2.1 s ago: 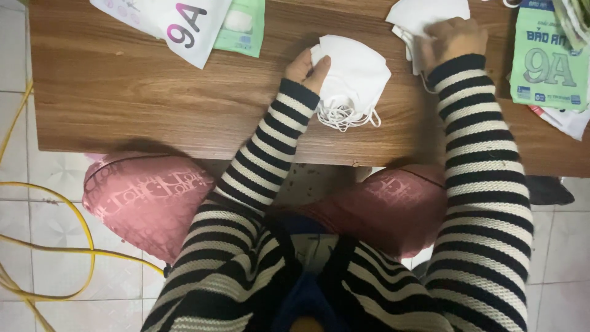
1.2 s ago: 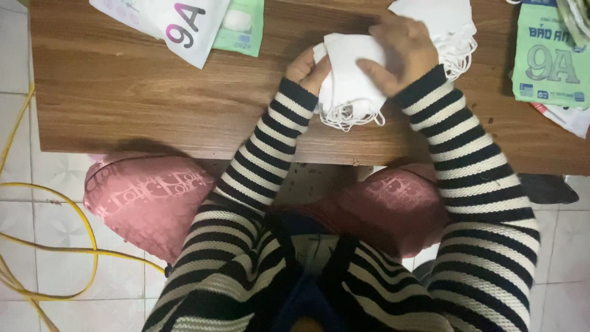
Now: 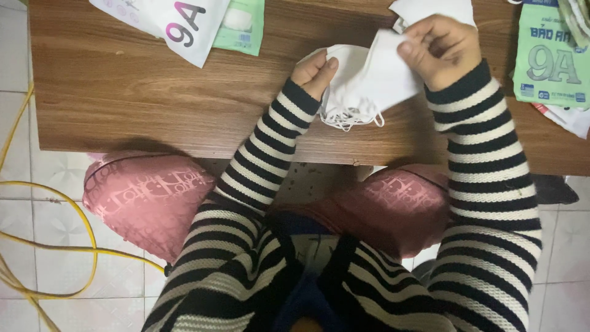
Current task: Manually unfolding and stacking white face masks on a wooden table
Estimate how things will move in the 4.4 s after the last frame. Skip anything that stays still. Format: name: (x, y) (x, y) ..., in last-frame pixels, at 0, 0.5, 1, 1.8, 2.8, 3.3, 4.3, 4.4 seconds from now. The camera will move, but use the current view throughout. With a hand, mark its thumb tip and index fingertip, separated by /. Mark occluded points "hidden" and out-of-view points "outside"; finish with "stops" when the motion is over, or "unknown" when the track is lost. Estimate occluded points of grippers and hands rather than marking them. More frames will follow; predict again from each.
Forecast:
white face mask: (385, 72) (365, 88) (362, 81) (355, 78) hidden hidden hidden hidden
white face mask: hidden (435, 14) (435, 14) (417, 23) (372, 76) (360, 81) stops
white face mask: hidden hidden hidden hidden (436, 15) (436, 15) (405, 56) (398, 54)
left hand: (334, 60)/(345, 64) (334, 63)/(348, 70) (334, 61)/(344, 54) (326, 60)/(331, 55) (332, 61)/(340, 52) stops
right hand: (401, 43)/(404, 37) (370, 61)/(376, 58) (396, 26)/(398, 32) (443, 16)/(441, 22) (391, 45)/(399, 44) (369, 57)/(377, 59) (431, 31)/(435, 38) (407, 44)/(413, 46)

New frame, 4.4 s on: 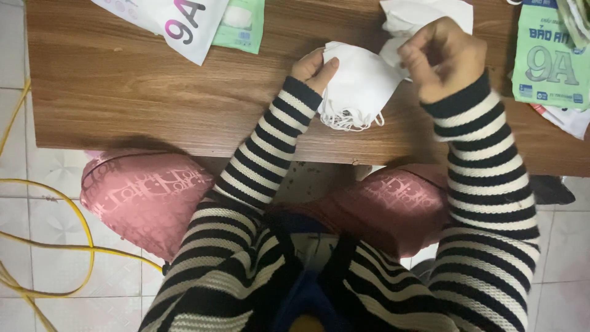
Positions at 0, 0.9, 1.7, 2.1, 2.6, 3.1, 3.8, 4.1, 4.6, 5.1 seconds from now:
white face mask: (398, 52) (373, 84) hidden hidden hidden hidden hidden hidden hidden hidden
white face mask: hidden (415, 23) (403, 58) (394, 80) (366, 85) (370, 84) (371, 83) hidden hidden hidden
white face mask: hidden hidden (399, 15) (399, 15) (399, 15) (404, 22) (411, 21) (402, 42) (362, 72) (366, 78)
left hand: (335, 61)/(341, 54) (333, 61)/(338, 53) (334, 60)/(341, 51) (335, 64)/(343, 56) (333, 56)/(351, 60) (344, 76)/(349, 59) (343, 74)/(345, 58) (346, 69)/(336, 34) (335, 50)/(334, 47) (339, 64)/(337, 74)
right hand: (407, 42)/(413, 45) (415, 25)/outside (429, 34)/outside (418, 59)/(412, 50) (371, 59)/(377, 55) (416, 44)/(427, 13) (444, 12)/outside (426, 38)/(428, 25) (382, 64)/(387, 59) (412, 40)/outside

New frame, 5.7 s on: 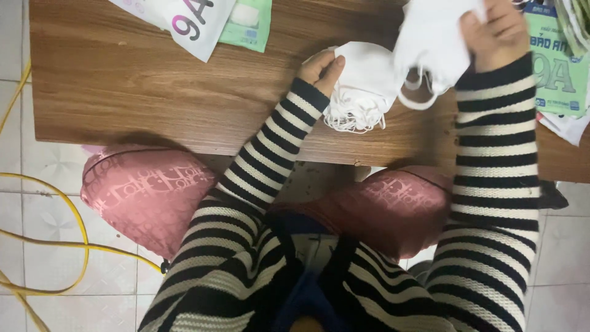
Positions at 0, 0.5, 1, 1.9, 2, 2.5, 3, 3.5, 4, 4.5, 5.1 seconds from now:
stack of white face masks: (361, 86) (374, 88) (350, 57) (435, 34) (442, 35) stops
thin stack of white face masks: hidden hidden (371, 83) (354, 76) stops
white face mask: (433, 41) (370, 78) (341, 35) hidden hidden hidden hidden hidden hidden hidden hidden
white face mask: hidden hidden hidden hidden hidden (437, 19) (437, 19) (435, 19) (427, 26) (360, 69) (358, 74)
left hand: (341, 58)/(340, 71) (342, 59)/(347, 54) (301, 35)/(307, 23) (329, 60)/(336, 59) (328, 59)/(332, 65) (331, 56)/(334, 61) (333, 64)/(337, 58) (331, 58)/(331, 50) (330, 59)/(331, 49) (320, 51)/(319, 43) (322, 44)/(333, 42)
right hand: (469, 10)/(478, 21) (386, 62)/(387, 58) (359, 98)/(378, 52) (451, 39)/(477, 15) (450, 41)/(476, 13) (450, 40)/(466, 15) (450, 40)/outside (443, 43)/outside (455, 23)/(457, 22) (385, 65)/(390, 53) (374, 59)/(381, 55)

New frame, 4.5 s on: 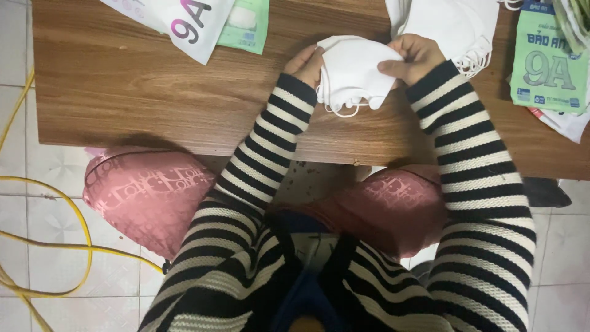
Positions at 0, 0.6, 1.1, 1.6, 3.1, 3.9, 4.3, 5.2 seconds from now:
thin stack of white face masks: (347, 81) (349, 80) (352, 77) (350, 78) (348, 77) (348, 77) (335, 70) (346, 78)
white face mask: (447, 22) (447, 22) (447, 22) (430, 27) (354, 71) (354, 71) (337, 59) hidden
white face mask: hidden hidden hidden hidden (453, 23) (426, 26) (395, 55) (353, 77)
left hand: (318, 53)/(317, 45) (318, 46)/(331, 44) (330, 65)/(329, 44) (325, 64)/(325, 46) (324, 59)/(326, 43) (321, 59)/(322, 46) (318, 57)/(318, 43) (326, 60)/(326, 45)
right hand: (383, 66)/(387, 54) (371, 60)/(379, 55) (440, 33)/outside (436, 38)/outside (387, 42)/(393, 29) (445, 21)/(454, 10) (410, 39)/(416, 34) (425, 38)/(458, 9)

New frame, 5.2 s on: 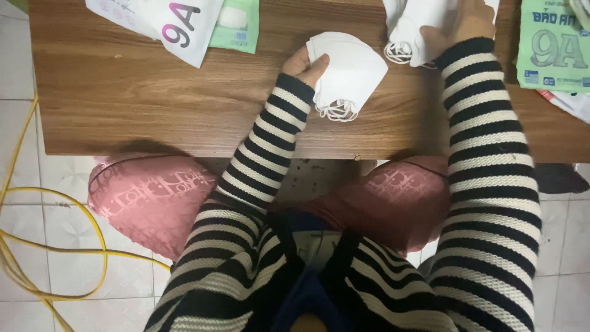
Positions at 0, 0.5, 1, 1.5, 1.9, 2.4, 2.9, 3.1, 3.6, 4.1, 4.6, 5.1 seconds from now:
thin stack of white face masks: (345, 76) (343, 75) (343, 76) (342, 78) (329, 79) (344, 83) (345, 83) (341, 83) (336, 83) (324, 83) (348, 81) (351, 78)
white face mask: (426, 20) (426, 20) (420, 21) (423, 21) (368, 67) (351, 79) (354, 79) (350, 79) (344, 78) hidden hidden hidden
white face mask: hidden hidden hidden hidden hidden hidden (417, 25) (417, 25) (418, 23) (374, 54) (352, 75) (355, 72)
white face mask: hidden hidden hidden hidden hidden hidden hidden hidden hidden hidden (415, 25) (431, 21)
left hand: (324, 59)/(323, 44) (321, 58)/(321, 45) (322, 60)/(321, 45) (319, 62)/(318, 47) (317, 57)/(318, 45) (322, 67)/(321, 53) (324, 75)/(334, 57) (321, 74)/(329, 59) (315, 70)/(322, 60) (307, 49)/(318, 54) (329, 57)/(330, 54) (326, 49)/(333, 50)
right hand: (429, 28)/outside (420, 19)/(470, 12) (432, 23)/(458, 0) outside (379, 46)/(386, 42) (394, 32)/(397, 31) (425, 24)/(426, 26) (444, 48)/(445, 51) outside/(444, 4) (395, 24)/(395, 23) (428, 21)/(435, 7) (459, 18)/(468, 4)

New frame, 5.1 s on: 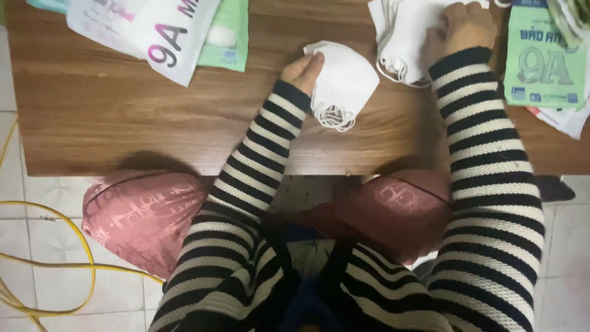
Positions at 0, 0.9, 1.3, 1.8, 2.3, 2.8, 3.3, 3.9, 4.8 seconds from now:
thin stack of white face masks: (341, 84) (344, 87) (340, 92) (343, 91) (342, 91) (338, 95) (342, 91) (342, 94) (341, 96)
white face mask: (415, 31) (372, 67) (353, 84) (347, 84) (344, 81) hidden hidden hidden hidden
white face mask: hidden hidden (427, 28) (409, 34) (405, 40) (349, 83) (345, 84) (344, 87) hidden
white face mask: hidden hidden hidden hidden hidden (379, 45) (379, 45) (373, 49) (305, 95)
left hand: (317, 56)/(322, 57) (321, 62)/(326, 74) (318, 62)/(329, 65) (323, 67)/(328, 75) (322, 66)/(326, 58) (313, 64)/(325, 62) (315, 65)/(326, 72) (317, 66)/(324, 74) (318, 69)/(326, 68)

